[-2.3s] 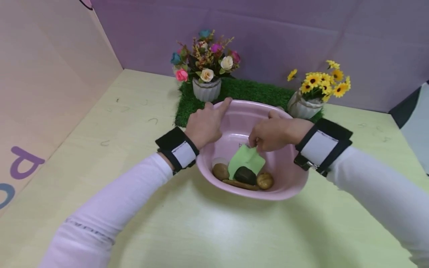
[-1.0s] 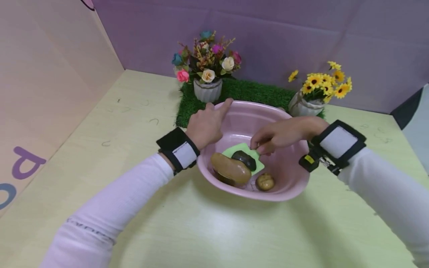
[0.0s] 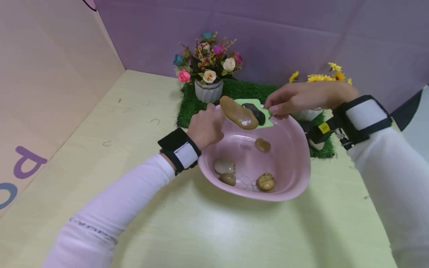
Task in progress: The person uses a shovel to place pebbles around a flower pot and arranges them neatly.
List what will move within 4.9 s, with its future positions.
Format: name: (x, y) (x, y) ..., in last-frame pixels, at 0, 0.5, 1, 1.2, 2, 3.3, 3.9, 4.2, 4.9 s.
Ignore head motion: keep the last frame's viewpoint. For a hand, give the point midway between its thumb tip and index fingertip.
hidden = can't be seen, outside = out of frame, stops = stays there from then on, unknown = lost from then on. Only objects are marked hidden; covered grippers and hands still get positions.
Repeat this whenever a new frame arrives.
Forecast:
light green shovel: (257, 110) (249, 88) (249, 85) (248, 84) (258, 91) (255, 95) (255, 98) (254, 98) (245, 96)
large oblong tan pebble: (239, 112) (231, 89) (228, 82) (227, 81) (239, 86) (236, 92) (235, 95) (234, 94) (223, 96)
black pebble: (255, 113) (249, 93) (246, 86) (244, 86) (254, 92) (250, 97) (250, 99) (248, 99) (240, 99)
left hand: (223, 125) (226, 116) stops
right hand: (268, 114) (270, 101) (264, 94) (263, 91) (273, 99) (267, 104) (272, 110) (269, 110) (260, 106)

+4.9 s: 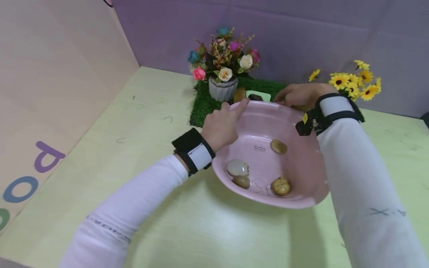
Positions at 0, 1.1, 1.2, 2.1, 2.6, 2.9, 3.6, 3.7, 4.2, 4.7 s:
light green shovel: (261, 95) (250, 97) (248, 95) (263, 89) (273, 108) (264, 131) (247, 147) (247, 149) (258, 162) (262, 164)
large oblong tan pebble: (239, 95) (227, 100) (218, 105) stops
black pebble: (255, 98) (248, 99) (245, 97) hidden hidden hidden hidden hidden hidden hidden
round brown pebble: (241, 182) (241, 182) (241, 182) (241, 182) (241, 182) (241, 182) (241, 182) (241, 182) (250, 183) (253, 180)
right hand: (277, 106) (269, 104) (269, 103) (283, 90) (296, 100) (285, 119) (266, 138) (267, 142) (267, 153) (272, 156)

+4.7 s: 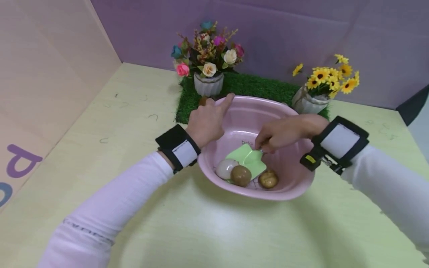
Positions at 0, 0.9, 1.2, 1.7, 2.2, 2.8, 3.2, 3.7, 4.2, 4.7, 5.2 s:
light green shovel: (248, 159) (248, 157) (250, 159) (254, 159) (257, 161) (248, 163) (248, 161) (259, 141) (267, 107) (268, 84) (275, 77)
white pebble: (227, 169) (232, 171) (228, 169) (232, 172) (233, 173) (223, 167) (224, 165) (236, 142) (244, 104) (247, 79) (257, 67)
round brown pebble: (241, 176) (253, 168) (249, 170) (253, 177) (256, 179) (243, 176) (248, 172) (260, 149) (268, 114) (268, 89) (274, 78)
right hand: (258, 151) (263, 150) (267, 157) (270, 160) (283, 163) (268, 162) (268, 162) (281, 145) (291, 113) (289, 93) (295, 87)

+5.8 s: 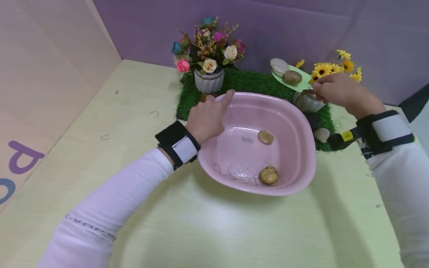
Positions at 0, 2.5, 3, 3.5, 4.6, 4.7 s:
light green shovel: (295, 78) (305, 115) hidden hidden (273, 116) (273, 116)
white pebble: (280, 67) (281, 97) stops
round brown pebble: (292, 77) (295, 103) (302, 109) (302, 109) hidden hidden
right hand: (314, 91) (314, 123) unknown

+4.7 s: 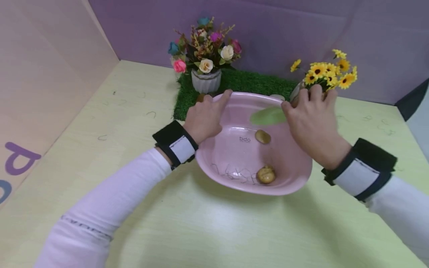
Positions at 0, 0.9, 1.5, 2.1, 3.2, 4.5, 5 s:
light green shovel: (269, 116) (269, 138) (266, 156) (254, 161) (246, 146) (243, 159) (240, 160)
round mottled golden pebble: (266, 175) (266, 175) (261, 176) (239, 173) (233, 171) (238, 168) (234, 164)
small oval tan pebble: (263, 136) (261, 159) (241, 173) (230, 171) (234, 159) (218, 165) (215, 162)
right hand: (291, 106) (281, 124) (279, 145) (269, 149) (264, 139) (261, 158) (258, 160)

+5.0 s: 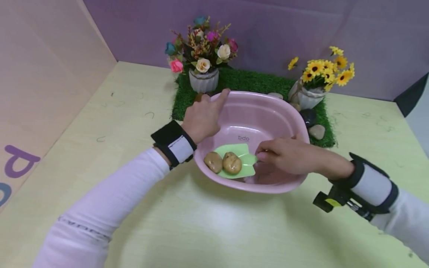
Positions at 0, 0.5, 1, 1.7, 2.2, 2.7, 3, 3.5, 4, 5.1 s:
light green shovel: (238, 159) (234, 159) (234, 157) (235, 155) (245, 146) (260, 126) (267, 113) (273, 85) (274, 81) (285, 66)
round mottled golden pebble: (232, 163) (230, 161) (234, 156) (235, 154) (244, 144) (260, 125) (267, 110) (273, 85) (273, 79) (285, 64)
small oval tan pebble: (213, 162) (210, 159) (214, 154) (216, 154) (223, 144) (239, 124) (245, 109) (251, 81) (254, 76) (267, 60)
right hand: (256, 159) (254, 163) (254, 161) (254, 157) (265, 144) (282, 125) (288, 114) (298, 92) (300, 87) (307, 72)

